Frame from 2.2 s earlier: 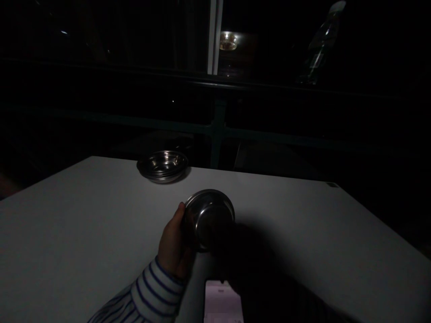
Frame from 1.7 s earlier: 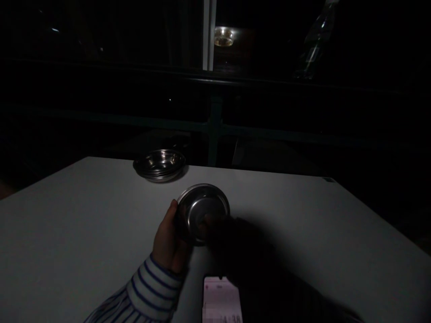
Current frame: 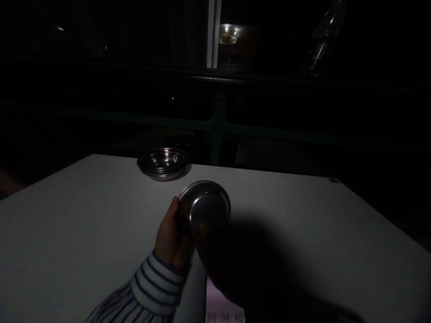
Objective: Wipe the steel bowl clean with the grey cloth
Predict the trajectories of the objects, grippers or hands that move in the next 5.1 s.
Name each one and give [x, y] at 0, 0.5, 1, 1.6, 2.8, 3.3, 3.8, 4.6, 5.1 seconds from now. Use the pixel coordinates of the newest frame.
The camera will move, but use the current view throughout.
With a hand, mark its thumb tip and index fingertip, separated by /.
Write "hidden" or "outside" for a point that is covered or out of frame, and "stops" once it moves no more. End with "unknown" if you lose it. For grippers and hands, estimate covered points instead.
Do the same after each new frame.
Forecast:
small steel bowl: [203, 209] [194, 203] [200, 209] [198, 210] [206, 219] [208, 218] [203, 216] [208, 218] [202, 212]
grey cloth: [197, 230] [201, 233] [205, 225] [212, 213] [201, 233] [214, 216] [216, 211] [219, 209] [217, 213]
left hand: [183, 198]/[195, 192] [171, 196]/[183, 186] [178, 198]/[191, 192] [178, 200]/[190, 192] [189, 201]/[199, 204] [189, 200]/[199, 204] [187, 200]/[197, 202] [186, 199]/[200, 196] [183, 198]/[196, 195]
right hand: [212, 250]/[201, 230] [213, 255]/[200, 237] [215, 247]/[203, 230] [218, 238]/[209, 225] [216, 238]/[205, 222] [215, 235]/[205, 220] [223, 229]/[214, 216] [227, 220]/[220, 214] [226, 225]/[216, 215]

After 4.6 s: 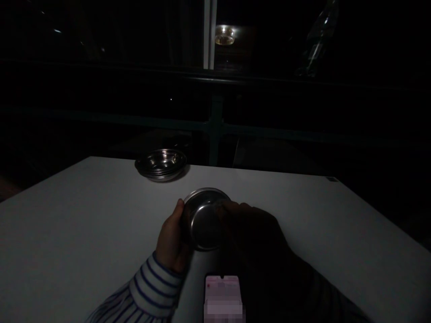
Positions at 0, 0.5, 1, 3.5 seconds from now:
left hand: [185, 200]/[199, 197] [182, 199]/[195, 196] [190, 203]/[202, 203] [193, 202]/[204, 205]
right hand: [227, 220]/[219, 214] [225, 225]/[215, 216] [218, 232]/[209, 220] [210, 238]/[195, 223]

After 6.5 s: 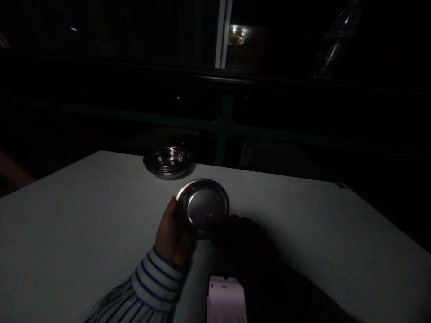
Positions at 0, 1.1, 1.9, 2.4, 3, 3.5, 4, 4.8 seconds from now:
small steel bowl: [203, 209] [213, 220] [214, 221] [215, 221] [210, 219] [216, 224] [210, 219] [216, 221]
grey cloth: [209, 220] [220, 209] [211, 225] [215, 214] [206, 230] hidden hidden hidden
left hand: [183, 199]/[194, 192] [197, 203]/[210, 202] [196, 204]/[208, 203] [198, 203]/[210, 203] [193, 204]/[204, 204] [200, 205]/[213, 208] [193, 204]/[206, 202] [198, 202]/[210, 205]
right hand: [220, 252]/[207, 231] [221, 226]/[214, 213] [218, 237]/[205, 225] [220, 235]/[208, 222] [217, 244]/[204, 231] [219, 230]/[208, 217] [215, 244]/[199, 232] [215, 238]/[201, 222]

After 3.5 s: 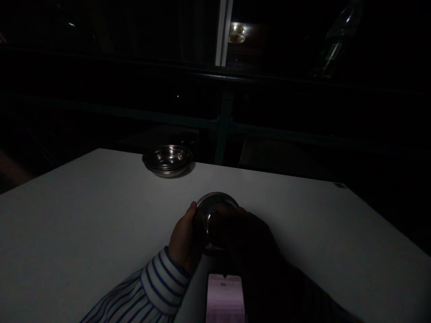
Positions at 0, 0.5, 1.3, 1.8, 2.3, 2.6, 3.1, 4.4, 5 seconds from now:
small steel bowl: [217, 223] [211, 218] [217, 220] [217, 218] [216, 217] [220, 218] [217, 218] [207, 209] [209, 211]
grey cloth: hidden hidden hidden hidden hidden hidden hidden [212, 218] [219, 213]
left hand: [201, 204]/[214, 207] [194, 203]/[207, 201] [199, 201]/[211, 204] [201, 201]/[212, 207] [201, 200]/[212, 201] [203, 201]/[217, 206] [200, 201]/[217, 202] [189, 201]/[201, 194] [190, 200]/[200, 197]
right hand: [220, 229]/[209, 216] [216, 243]/[200, 231] [216, 236]/[202, 221] [224, 228]/[213, 213] [231, 221]/[226, 213] [225, 224]/[217, 214] [216, 239]/[202, 224] [220, 236]/[210, 222] [227, 232]/[215, 218]

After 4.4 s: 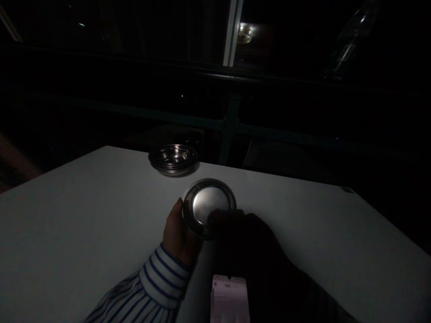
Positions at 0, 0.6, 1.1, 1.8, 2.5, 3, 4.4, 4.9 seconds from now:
small steel bowl: [209, 209] [210, 210] [217, 214] [218, 218] [219, 220] [217, 219] hidden [216, 220]
grey cloth: [213, 218] [221, 213] [221, 213] hidden hidden hidden hidden hidden
left hand: [191, 200]/[203, 194] [192, 199]/[202, 196] [199, 200]/[211, 198] [201, 201]/[212, 201] [201, 203]/[211, 206] [198, 200]/[209, 206] unknown
right hand: [220, 237]/[210, 222] [227, 233]/[216, 218] [231, 234]/[215, 218] [219, 238]/[207, 222] [226, 228]/[217, 212] [221, 232]/[210, 214] [216, 233]/[205, 216] [221, 226]/[220, 206]

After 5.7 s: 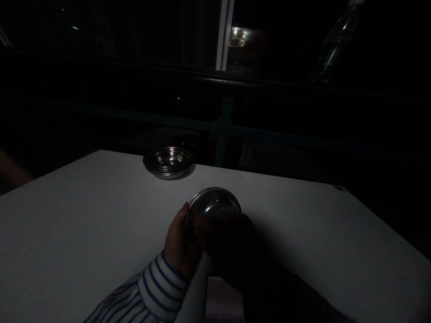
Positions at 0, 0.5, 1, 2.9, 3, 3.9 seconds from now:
small steel bowl: [214, 217] [209, 215] [208, 216] [210, 216] [209, 216] [206, 212]
grey cloth: [220, 214] [211, 212] [212, 210] [221, 207] [193, 228] [223, 200]
right hand: [210, 242]/[194, 229] [216, 236]/[206, 220] [217, 236]/[207, 220] [217, 237]/[206, 219] [209, 248]/[196, 231] [231, 223]/[224, 203]

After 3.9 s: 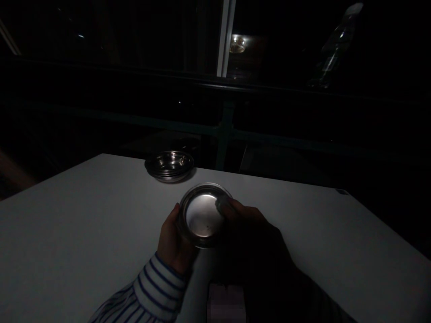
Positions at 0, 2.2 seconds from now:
grey cloth: [222, 204] [189, 221]
right hand: [231, 228]/[223, 207] [198, 254]/[186, 233]

